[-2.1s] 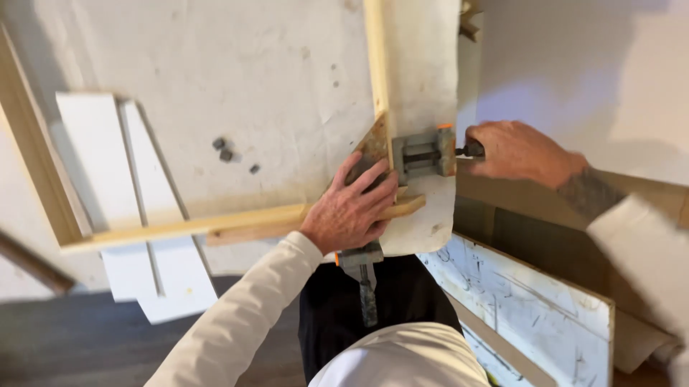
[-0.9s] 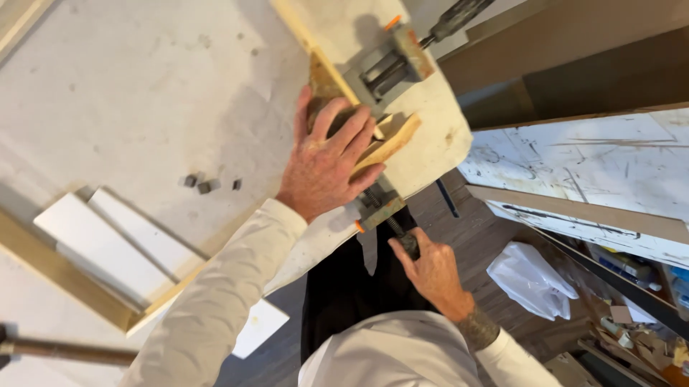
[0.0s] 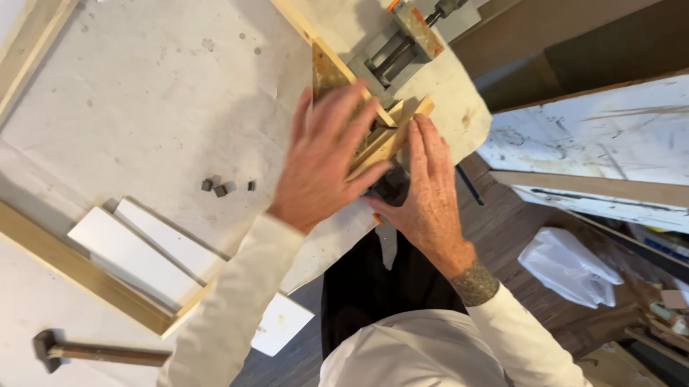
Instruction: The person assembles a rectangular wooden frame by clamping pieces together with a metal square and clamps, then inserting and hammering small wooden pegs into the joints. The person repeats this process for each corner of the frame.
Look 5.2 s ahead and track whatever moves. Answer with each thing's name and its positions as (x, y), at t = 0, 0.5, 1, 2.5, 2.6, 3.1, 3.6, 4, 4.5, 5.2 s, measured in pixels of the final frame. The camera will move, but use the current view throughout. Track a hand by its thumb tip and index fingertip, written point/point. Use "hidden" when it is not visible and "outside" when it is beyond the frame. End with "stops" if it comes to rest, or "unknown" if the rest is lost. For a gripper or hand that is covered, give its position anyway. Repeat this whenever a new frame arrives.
short wooden strip with mitred end: (361, 163) (339, 197) (312, 215) (308, 216) (310, 214) (308, 216) (311, 217) (368, 169) (316, 213) (331, 204)
left hand: (385, 162)/(365, 105) (303, 206)/(313, 191) (304, 207)/(311, 195) (304, 203)/(313, 192) (304, 204)/(312, 189) (304, 206)/(308, 196) (314, 203)/(308, 183) (402, 148)/(410, 114) (391, 142)/(406, 110) (390, 142)/(410, 115)
right hand: (364, 196)/(413, 126) (361, 187)/(412, 125) (368, 179)/(388, 146) (370, 184)/(380, 150) (370, 182)/(382, 150) (377, 181)/(386, 149) (374, 184)/(385, 150) (378, 171)/(385, 147) (373, 185)/(380, 146) (389, 212)/(411, 170)

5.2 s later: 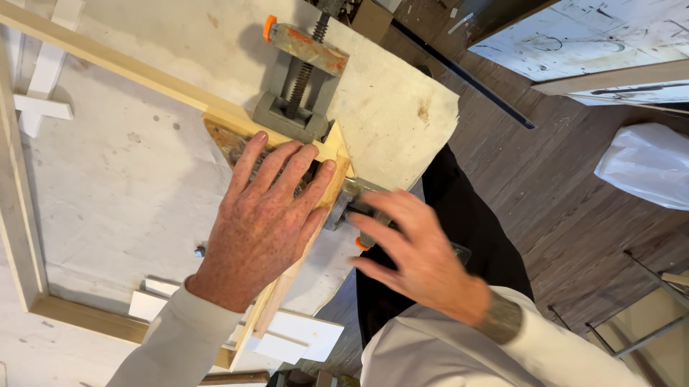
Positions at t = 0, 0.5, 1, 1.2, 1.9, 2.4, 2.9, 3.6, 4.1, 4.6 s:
short wooden strip with mitred end: (299, 256) (302, 250) (303, 250) (304, 252) (336, 179) (330, 188) (301, 246) (295, 248) stops
black clamp screw handle: (459, 253) (439, 245) (440, 241) (436, 242) (433, 241) (446, 252) stops
left hand: (321, 196)/(327, 165) (325, 197)/(326, 164) (325, 191)/(328, 161) (327, 192)/(329, 162) (324, 173)/(327, 156) (327, 196)/(320, 153) (324, 196)/(321, 151) (325, 196)/(323, 151) (324, 193)/(323, 151) (377, 209)/(376, 154)
right hand: (351, 261)/(357, 215) (453, 251)/(440, 235) (448, 233)/(427, 247) (416, 256)/(424, 231) (418, 262)/(440, 246) (390, 216)/(392, 165) (340, 217)/(357, 119) (375, 233)/(389, 124) (481, 125)/(430, 105) (564, 217)/(499, 166)

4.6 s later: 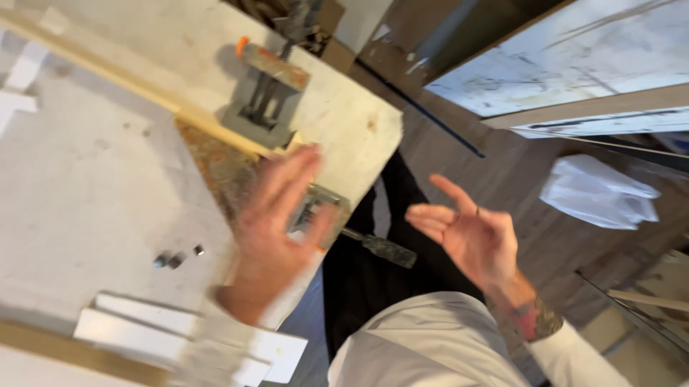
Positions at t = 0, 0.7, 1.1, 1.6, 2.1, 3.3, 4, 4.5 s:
black clamp screw handle: (301, 18) (301, 18) (301, 18) (301, 18) (301, 18) (296, 7) outside (293, 12)
black clamp screw handle: (390, 252) (390, 252) (390, 252) (379, 250) (374, 245) (388, 248) (412, 227) (391, 239)
left hand: (323, 202)/(321, 156) (512, 267)/(505, 191) (371, 208)/(349, 161) (276, 224)/(284, 209) (265, 219)/(278, 201) (399, 261)/(392, 246) (419, 207)/(419, 233) (392, 213)/(407, 241)
right hand: (479, 212)/(432, 174) (482, 244)/(513, 197) (418, 316)/(424, 250) (355, 250)/(389, 263) (365, 267)/(392, 269) (338, 73)/(302, 3) (357, 8)/outside (335, 158)/(282, 166)

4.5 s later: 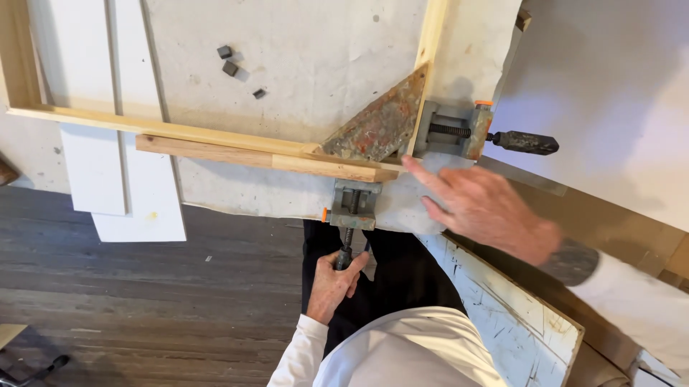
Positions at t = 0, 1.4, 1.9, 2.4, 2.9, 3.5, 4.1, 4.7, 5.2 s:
wooden-handled hammer: (5, 172) (5, 172) (5, 172) (5, 172) (5, 172) (5, 172) outside (453, 113) (461, 92)
black clamp screw handle: (342, 263) hidden (319, 273) (319, 273) (319, 273) (319, 273) hidden hidden hidden
small stack of metal V-nails: (258, 94) (205, 171) (158, 220) (171, 223) (226, 142) (264, 87) stops
single metal V-nail: hidden hidden hidden hidden (326, 160) (188, 170) (29, 338) (347, 219) (400, 164)
left hand: (369, 254)/(353, 279) (185, 180)/(204, 159) (135, 229)/(156, 213) (156, 226)/(174, 215) (270, 105)/(272, 103) (132, 180)/(128, 159) (40, 341)/(23, 336) (343, 221)/(344, 220) (393, 166)/(393, 166)
right hand: (428, 201)/(411, 162) (215, 255)/(211, 233) (154, 229)/(141, 202) (159, 233)/(159, 207) (335, 157)/(329, 167) (231, 173)/(237, 180) outside (388, 197)/(383, 182) (415, 162)/(431, 167)

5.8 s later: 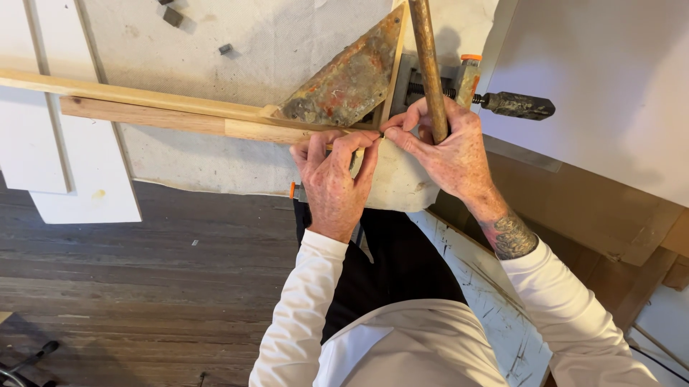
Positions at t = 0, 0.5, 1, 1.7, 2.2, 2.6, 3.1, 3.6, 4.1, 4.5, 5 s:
wooden-handled hammer: (426, 48) (484, 168) (453, 199) (448, 193) (487, 201) (438, 192) (642, 244) (443, 171) outside (493, 205) (569, 162)
left hand: (377, 135)/(371, 142) (373, 137)/(369, 139) (374, 137)/(367, 143) (369, 136)/(364, 141) (381, 154)/(365, 102) (372, 157)/(365, 82) (371, 147)/(368, 73) (375, 151)/(372, 74) (372, 146)/(371, 72) (374, 147)/(371, 70) (384, 173)/(383, 117)
right hand: (386, 130)/(407, 130) (480, 231)/(475, 212) (470, 261)/(476, 220) (470, 261)/(483, 222) (503, 269)/(495, 259) (475, 263)/(476, 251) (526, 282)/(521, 282) (473, 251)/(477, 243) (527, 287)/(512, 290) (491, 258)/(489, 255) (545, 253)/(528, 246)

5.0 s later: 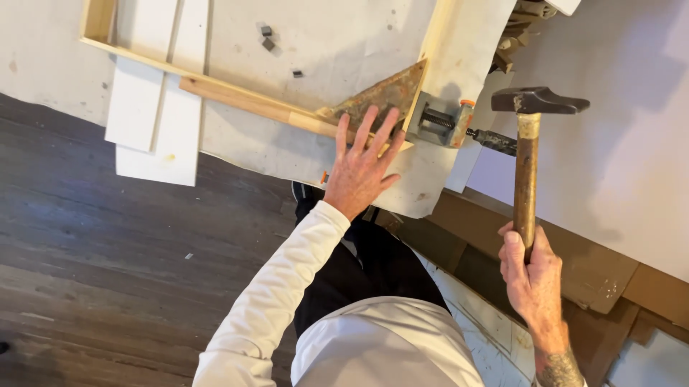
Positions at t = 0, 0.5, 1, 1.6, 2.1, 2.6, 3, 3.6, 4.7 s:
wooden-handled hammer: (526, 167) outside outside stops
black clamp screw handle: (498, 142) (498, 142) (498, 142) (492, 148) (489, 160) (499, 153) (500, 153) (501, 156) (502, 146)
black clamp screw handle: hidden (316, 218) (326, 227) (334, 234) (332, 235) (335, 243) (335, 249) (336, 247) (342, 223)
left hand: (395, 181)/(402, 132) (334, 227)/(330, 234) (275, 237)/(276, 237) (356, 226)/(340, 239) (355, 241)/(335, 248) (348, 246)/(333, 236) (327, 239)/(348, 247) (347, 251)/(331, 246) (387, 135)/(349, 82)
right hand: (512, 234)/(501, 237) (119, 73)/(130, 27) (52, 107)/(50, 95) (469, 163)/(494, 163) (472, 155)/(490, 155) (520, 124)/(490, 173) (511, 144)/(498, 154) (517, 132)/(496, 161) (502, 159)/(510, 135)

